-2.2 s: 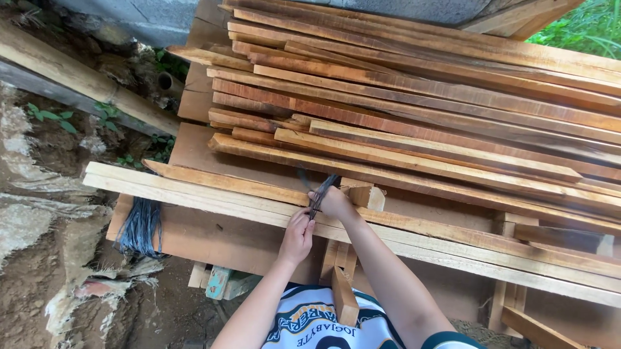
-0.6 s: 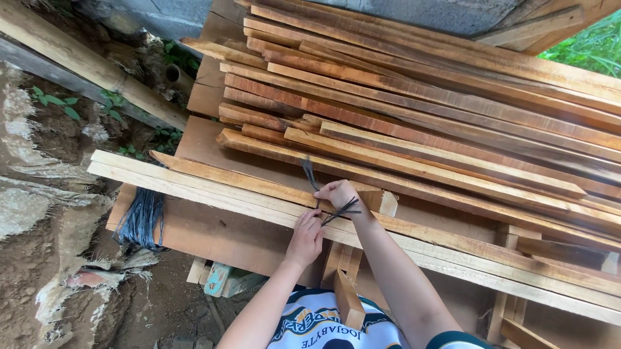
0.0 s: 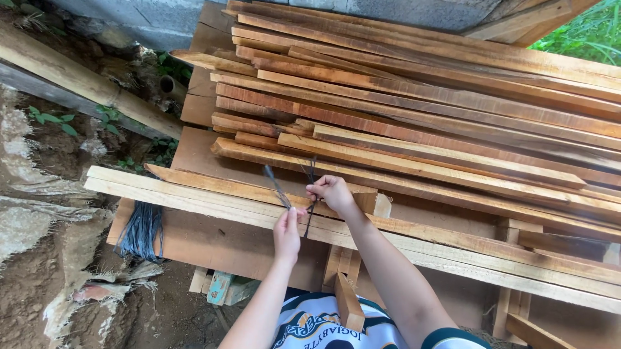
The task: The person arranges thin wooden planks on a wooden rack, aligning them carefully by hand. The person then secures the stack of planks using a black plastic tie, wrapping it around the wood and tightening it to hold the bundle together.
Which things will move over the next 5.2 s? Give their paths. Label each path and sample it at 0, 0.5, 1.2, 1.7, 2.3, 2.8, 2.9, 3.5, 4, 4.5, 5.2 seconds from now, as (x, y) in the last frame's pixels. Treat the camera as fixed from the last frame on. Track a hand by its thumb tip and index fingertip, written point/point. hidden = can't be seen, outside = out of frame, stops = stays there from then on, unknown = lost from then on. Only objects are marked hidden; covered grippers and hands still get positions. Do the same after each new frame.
black plastic tie: (309, 205) (310, 197) (315, 192) (317, 194) (316, 194) (316, 194) (315, 193) (312, 197) (312, 192) (310, 200) (307, 200)
left hand: (293, 207)/(305, 215) (296, 176)/(304, 181) (303, 196)/(304, 194) (312, 196)/(312, 194) (311, 195)/(311, 195) (310, 194)/(310, 194) (310, 193)/(310, 194) (293, 183)/(293, 184) (303, 180)/(301, 179) (313, 197)/(311, 197) (303, 239)/(292, 201)
right hand: (309, 188)/(313, 189) (313, 189)/(312, 198) (312, 189)/(313, 192) (312, 189)/(322, 187) (323, 202)/(320, 203) (322, 201)/(320, 199) (324, 198)/(319, 196) (324, 204)/(321, 203) (309, 190)/(307, 190) (300, 172)/(298, 182) (314, 248)/(322, 197)

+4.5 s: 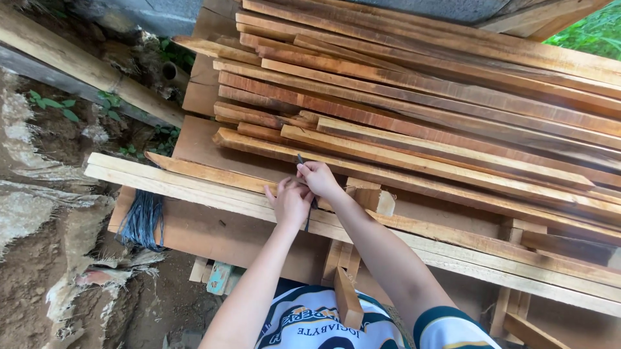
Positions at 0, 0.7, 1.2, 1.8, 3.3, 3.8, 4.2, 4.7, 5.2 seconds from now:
black plastic tie: hidden hidden hidden hidden (167, 212) (172, 210) (167, 213) (170, 209) (152, 211)
left hand: (313, 194)/(311, 194) (302, 236)/(292, 197) (281, 229)/(272, 206) (144, 236)/(143, 230) (152, 221)/(151, 218) (162, 236)/(168, 230) (165, 224)/(167, 221) (144, 227)/(148, 228) (165, 232)/(171, 221)
right hand: (300, 168)/(298, 179) (313, 245)/(322, 195) (303, 217)/(307, 183) (160, 229)/(165, 222) (161, 216)/(161, 220) (164, 199)/(163, 200) (160, 198)/(173, 198) (165, 198)/(172, 202) (152, 214)/(151, 211)

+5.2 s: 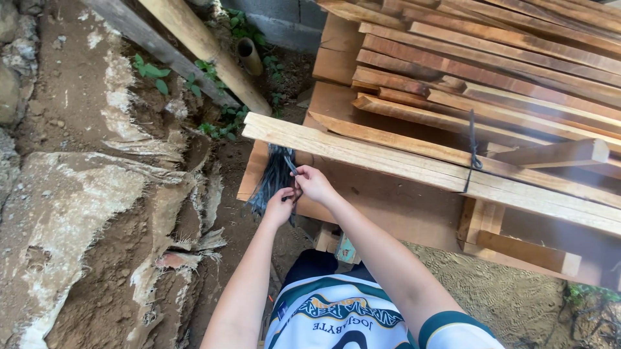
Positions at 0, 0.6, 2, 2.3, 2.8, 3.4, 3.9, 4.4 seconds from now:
black plastic tie: (295, 176) (434, 202) outside (613, 249) outside outside outside (614, 245)
left hand: (291, 201)/(293, 191) (301, 199)/(299, 195) (585, 218)/(566, 212) (605, 248)/(597, 198) (585, 249)/(608, 206) (588, 247)/(604, 205) (585, 246)/(601, 204) outside/(581, 216)
right hand: (297, 179)/(292, 177) (422, 175)/(415, 173) outside (620, 250)/(591, 260) outside/(614, 237) outside/(596, 235) outside/(596, 236) outside/(587, 233)

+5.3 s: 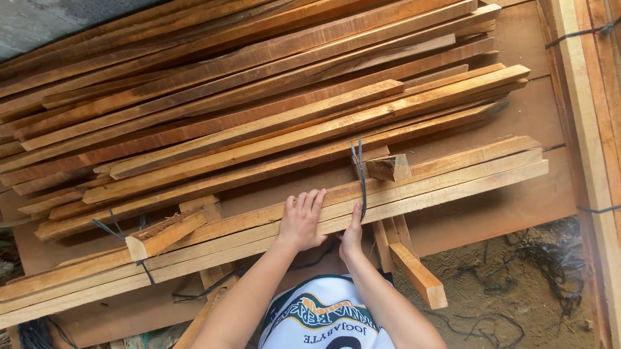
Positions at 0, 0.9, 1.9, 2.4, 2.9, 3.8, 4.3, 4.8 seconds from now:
black plastic tie: (360, 215) (361, 257) (323, 272) (331, 266) (335, 263) (327, 239) (328, 220) (322, 203)
left hand: (323, 237)/(323, 190) (315, 231)/(293, 199) (297, 191)/(291, 192) (317, 178)/(303, 185) (326, 186)/(309, 193) (320, 168)/(321, 183) (316, 175)/(323, 188) (300, 165)/(308, 176)
right hand: (360, 196)/(354, 206) (364, 250)/(358, 242) (339, 219)/(331, 222) (326, 224)/(332, 218) (328, 227)/(330, 226) (336, 242)/(330, 250) (326, 187)/(324, 185) (338, 186)/(347, 168)

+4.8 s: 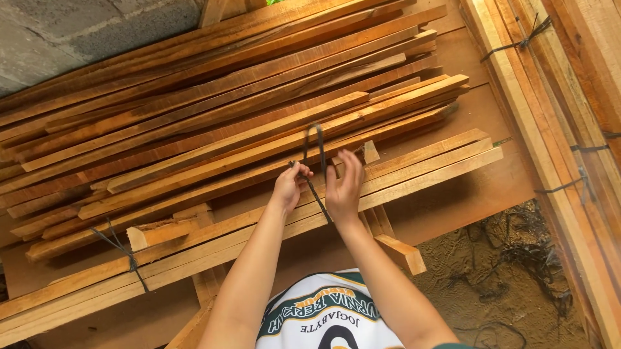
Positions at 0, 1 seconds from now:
black plastic tie: (318, 189) (311, 175)
right hand: (331, 165)/(337, 151) (318, 185)/(315, 183)

